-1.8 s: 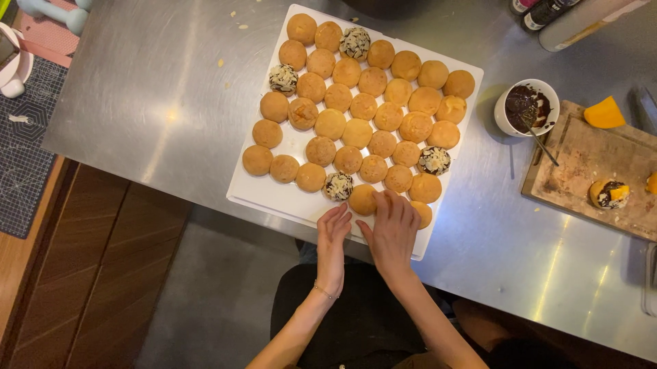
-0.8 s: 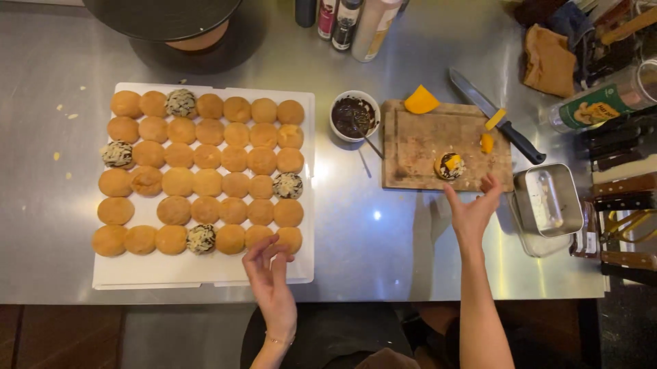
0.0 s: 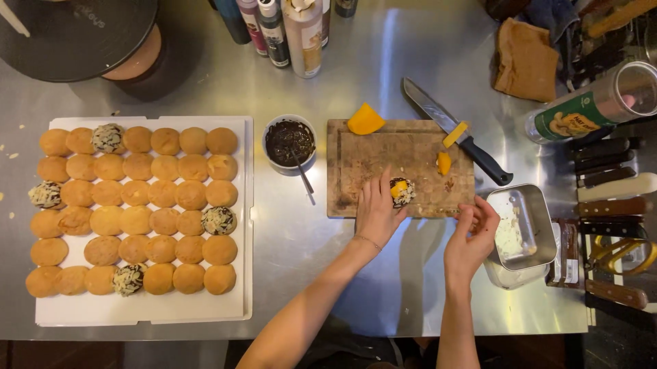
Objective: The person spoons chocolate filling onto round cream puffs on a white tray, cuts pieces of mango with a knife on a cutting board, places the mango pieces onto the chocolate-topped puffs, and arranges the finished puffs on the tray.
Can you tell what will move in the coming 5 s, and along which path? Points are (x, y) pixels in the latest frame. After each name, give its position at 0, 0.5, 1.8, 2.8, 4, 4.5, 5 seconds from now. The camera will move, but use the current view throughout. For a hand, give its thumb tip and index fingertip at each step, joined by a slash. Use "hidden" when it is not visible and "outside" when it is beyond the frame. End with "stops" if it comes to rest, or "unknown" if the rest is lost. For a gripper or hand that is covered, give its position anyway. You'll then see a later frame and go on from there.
chocolate almond cream puff with mango: (400, 192) (401, 191) (218, 252) outside outside stops
small metal spoon: (302, 172) (302, 172) (313, 145) (332, 125) outside outside outside
left hand: (407, 211)/(389, 166) (403, 211)/(391, 160) (251, 264)/(165, 218) outside outside outside outside
right hand: (468, 209)/(477, 199) (435, 209)/(437, 196) (341, 138)/(334, 135) (362, 148)/(356, 144) (81, 298)/(78, 290) (76, 293)/(75, 287) (90, 282)/(94, 277)

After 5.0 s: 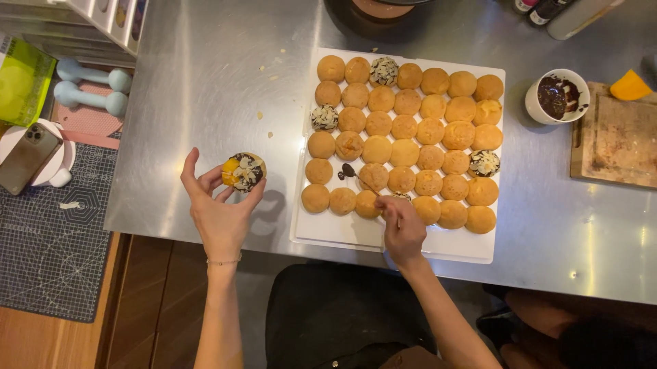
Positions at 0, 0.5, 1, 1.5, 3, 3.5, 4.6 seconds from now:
chocolate almond cream puff with mango: (244, 172) (278, 181) (285, 191) (217, 165) (343, 181) (348, 178) (351, 167)
small metal spoon: (362, 182) (591, 118) stops
plain golden cream puff: (343, 201) (343, 201) (343, 201) (339, 196) (250, 170) stops
left hand: (264, 183)/(196, 149) (289, 191)/(221, 164) (296, 201)/(224, 177) (239, 180)/(170, 140) (345, 204)/(340, 143) (350, 201)/(349, 143) (352, 195)/(347, 140)
right hand: (388, 203)/(384, 200) (558, 168)/(553, 167) (618, 160)/(635, 159) (338, 207)/(335, 173) (373, 216)/(356, 199) (365, 208)/(358, 196) (373, 208)/(363, 194)

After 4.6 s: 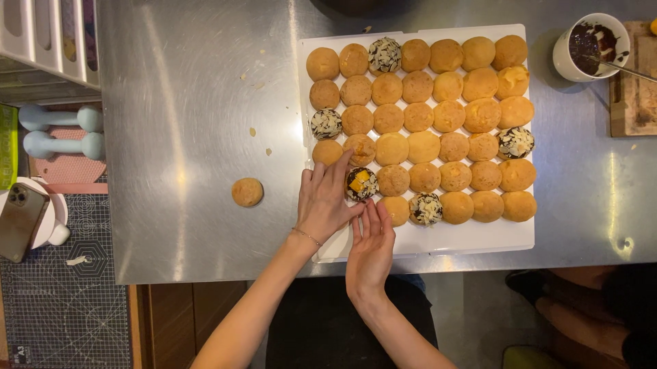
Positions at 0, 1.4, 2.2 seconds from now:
chocolate almond cream puff with mango: (361, 184) (357, 183) (438, 228)
left hand: (365, 207)/(350, 149) (351, 205)/(346, 150) (470, 229)/(440, 186)
right hand: (392, 220)/(376, 200) (382, 219)/(374, 204) outside

